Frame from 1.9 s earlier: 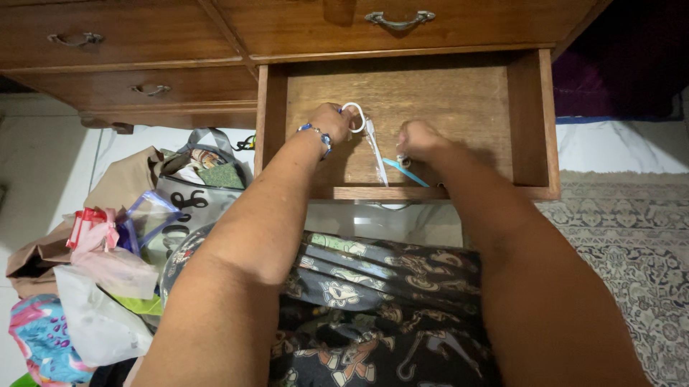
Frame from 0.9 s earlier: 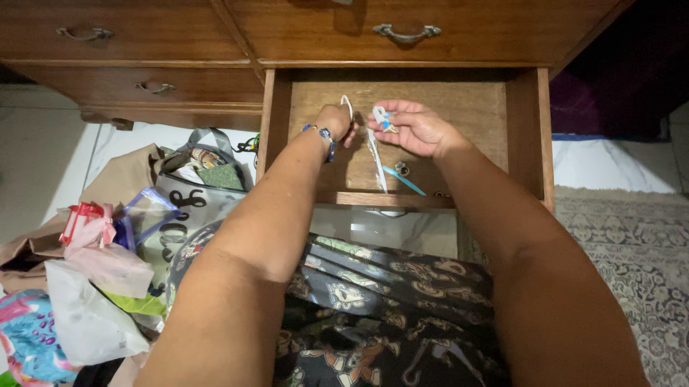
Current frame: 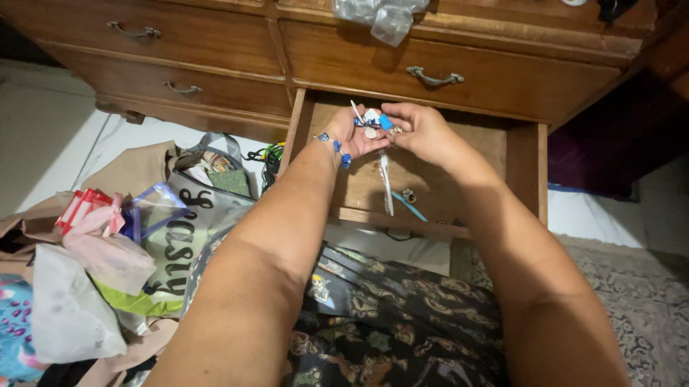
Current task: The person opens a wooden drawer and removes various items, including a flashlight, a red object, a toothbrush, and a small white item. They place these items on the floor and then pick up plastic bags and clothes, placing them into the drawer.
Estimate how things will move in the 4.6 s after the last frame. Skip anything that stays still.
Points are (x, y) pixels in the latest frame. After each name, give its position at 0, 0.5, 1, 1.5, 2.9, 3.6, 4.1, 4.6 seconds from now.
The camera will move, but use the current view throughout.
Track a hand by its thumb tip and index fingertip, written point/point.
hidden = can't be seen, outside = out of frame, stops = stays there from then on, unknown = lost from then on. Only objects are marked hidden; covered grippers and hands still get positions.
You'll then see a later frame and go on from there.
bunch of small items with white ring: (364, 120) (366, 116) (350, 112) (334, 115) (335, 118) (336, 126) (335, 123) (333, 122)
small white block: (371, 115) (371, 113) (356, 108) (338, 112) (339, 117) (338, 127) hidden hidden
small blue trinket: (385, 123) (385, 118) (475, 42) (527, 12) hidden hidden hidden hidden
white toothbrush: (386, 184) (386, 184) (386, 184) (386, 184) (386, 184) (390, 171) (467, 39) hidden
left hand: (365, 106)/(380, 114) (369, 105)/(381, 112) (348, 100)/(361, 105) (337, 104)/(346, 109) (334, 108)/(344, 112) (335, 114)/(346, 121) (331, 112)/(344, 120) (328, 107)/(340, 121)
right hand: (392, 139)/(383, 109) (385, 124)/(383, 114) (480, 50)/(491, 37) (539, 26)/(547, 9) unknown

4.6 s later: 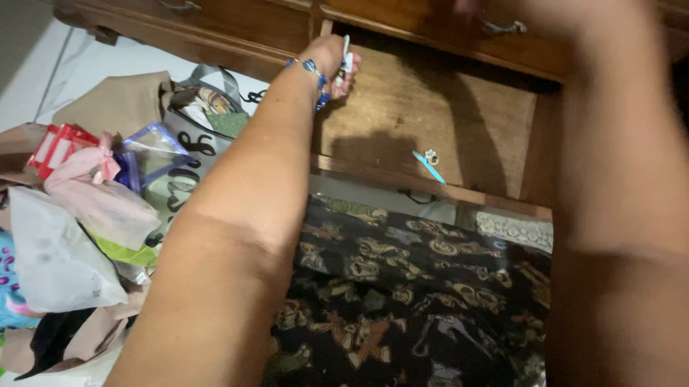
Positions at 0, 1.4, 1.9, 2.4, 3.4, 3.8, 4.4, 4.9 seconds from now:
bunch of small items with white ring: (346, 60) (371, 65) (403, 65) (404, 56) (390, 58) (408, 57) (415, 57) (402, 58)
light blue eyebrow razor: (428, 167) (440, 81) (427, 55) (436, 34) outside outside stops
silver flower-shaped trinket: (432, 157) hidden hidden hidden outside (665, 5) (589, 38) (568, 37)
left hand: (341, 42)/(355, 60) (377, 56)/(387, 66) (418, 64)/(419, 70) (427, 46)/(432, 47) (402, 46)/(406, 60) (424, 40)/(426, 55) (429, 42)/(432, 56) (416, 43)/(419, 57)

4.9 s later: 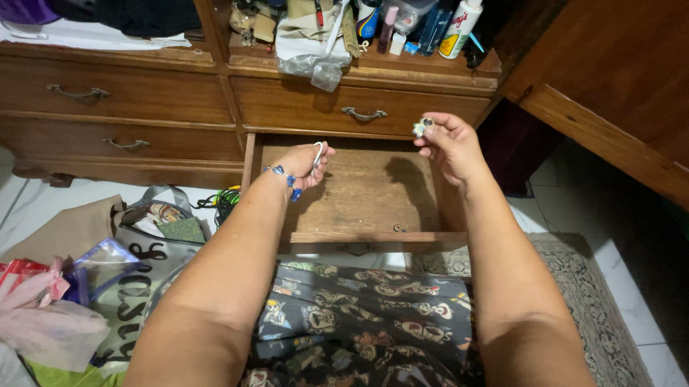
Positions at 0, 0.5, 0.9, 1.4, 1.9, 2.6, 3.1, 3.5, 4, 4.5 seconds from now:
bunch of small items with white ring: (318, 156) (293, 153) (285, 154) (280, 142) (290, 151) (293, 156) (295, 154) (296, 156) (306, 163) (338, 162)
silver flower-shaped trinket: (422, 127) (473, 70) (446, 61) hidden hidden hidden (430, 70) stops
small round metal piece: (397, 228) (397, 228) (397, 228) (397, 228) (385, 206) (367, 174) (363, 165) hidden hidden hidden
left hand: (325, 144)/(330, 153) (300, 142)/(305, 149) (291, 140)/(298, 149) (283, 130)/(292, 140) (295, 138)/(303, 150) (300, 148)/(303, 157) (302, 147)/(305, 155) (301, 148)/(306, 156) (314, 152)/(318, 159) (343, 146)/(348, 152)
right hand: (430, 129)/(427, 117) (471, 72)/(482, 68) (445, 63)/(458, 57) (452, 97)/(456, 98) (391, 235)/(393, 225) (374, 172)/(363, 167) (369, 163)/(360, 163) (414, 80)/(422, 73) (391, 91)/(391, 88) (350, 165)/(349, 159)

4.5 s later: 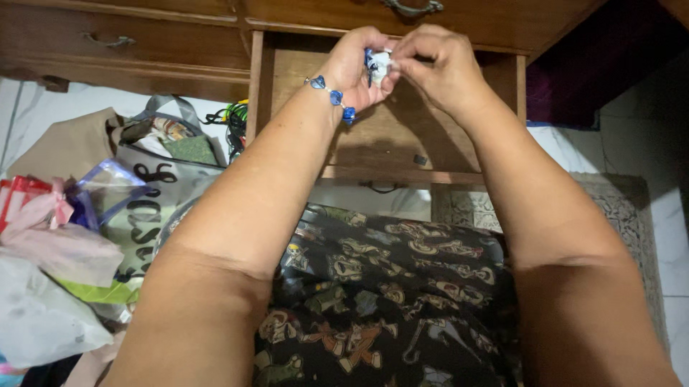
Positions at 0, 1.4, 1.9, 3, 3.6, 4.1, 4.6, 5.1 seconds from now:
bunch of small items with white ring: (378, 66) (354, 65) (345, 65) (356, 78) (348, 65) (360, 69) (361, 82) (349, 78)
dark memory card: (420, 160) hidden (403, 101) (368, 61) (371, 62) (381, 69) (378, 71) (361, 70)
left hand: (387, 43)/(393, 53) (361, 43)/(368, 49) (348, 45)/(358, 47) (359, 49)/(375, 60) (363, 62)/(363, 52) (374, 64)/(375, 55) (372, 61)/(379, 65) (357, 66)/(360, 64)
right hand: (397, 68)/(396, 59) (422, 161)/(424, 153) (410, 102)/(411, 99) (383, 63)/(380, 54) (388, 57)/(385, 49) (391, 68)/(391, 50) (385, 69)/(384, 61) (372, 69)/(375, 65)

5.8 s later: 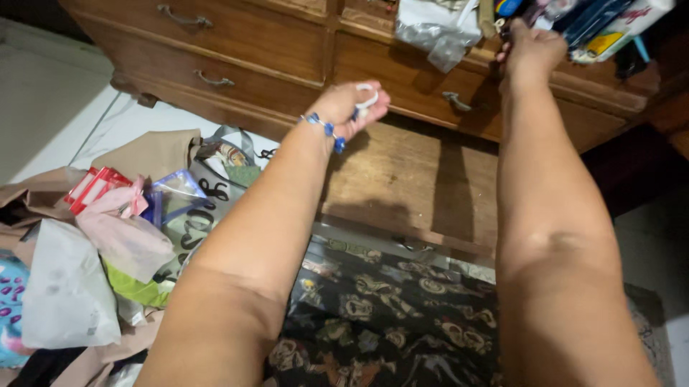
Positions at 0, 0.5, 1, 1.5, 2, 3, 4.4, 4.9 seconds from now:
wooden drawer: (431, 188) (417, 180) (405, 197) (406, 191) (408, 183) (432, 192) (411, 192) (395, 231)
bunch of small items with white ring: (366, 100) (323, 89) (341, 99) (317, 94) (319, 105) (241, 113) hidden hidden
left hand: (371, 87)/(378, 85) (326, 80)/(329, 70) (347, 84)/(348, 85) (318, 72)/(324, 81) (328, 91)/(329, 100) (248, 111)/(252, 114) (306, 170)/(295, 170) (287, 197)/(291, 197)
right hand: (516, 22)/(518, 38) (389, 241)/(383, 211) (380, 256)/(374, 239) (382, 258)/(375, 236) (428, 221)/(425, 210) (504, 241)/(517, 216) (513, 231)/(531, 227) (507, 268)/(514, 260)

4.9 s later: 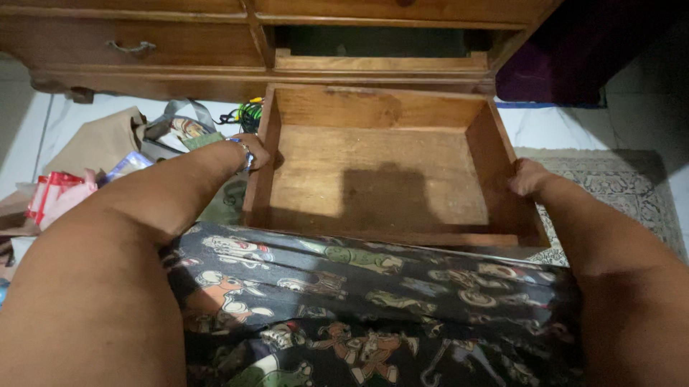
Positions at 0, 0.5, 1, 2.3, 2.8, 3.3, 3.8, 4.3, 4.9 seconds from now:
wooden drawer: (382, 172) (370, 191) (368, 198) (397, 114) (395, 107) (398, 102) (392, 103) (389, 106) (405, 111)
left hand: (258, 164)/(264, 163) (255, 190)/(258, 187) (252, 201)/(254, 198) (259, 118)/(260, 113) (250, 112)/(254, 108) (271, 85)/(250, 92) (273, 80)/(264, 72) (295, 86)/(295, 90) (306, 67)/(315, 59)
right hand: (506, 181)/(512, 171) (481, 223)/(479, 221) (466, 229)/(469, 232) (526, 134)/(535, 121) (521, 122)/(530, 109) (522, 102)/(538, 94) (387, 154)/(387, 136) (357, 183)/(357, 166) (357, 183)/(351, 163)

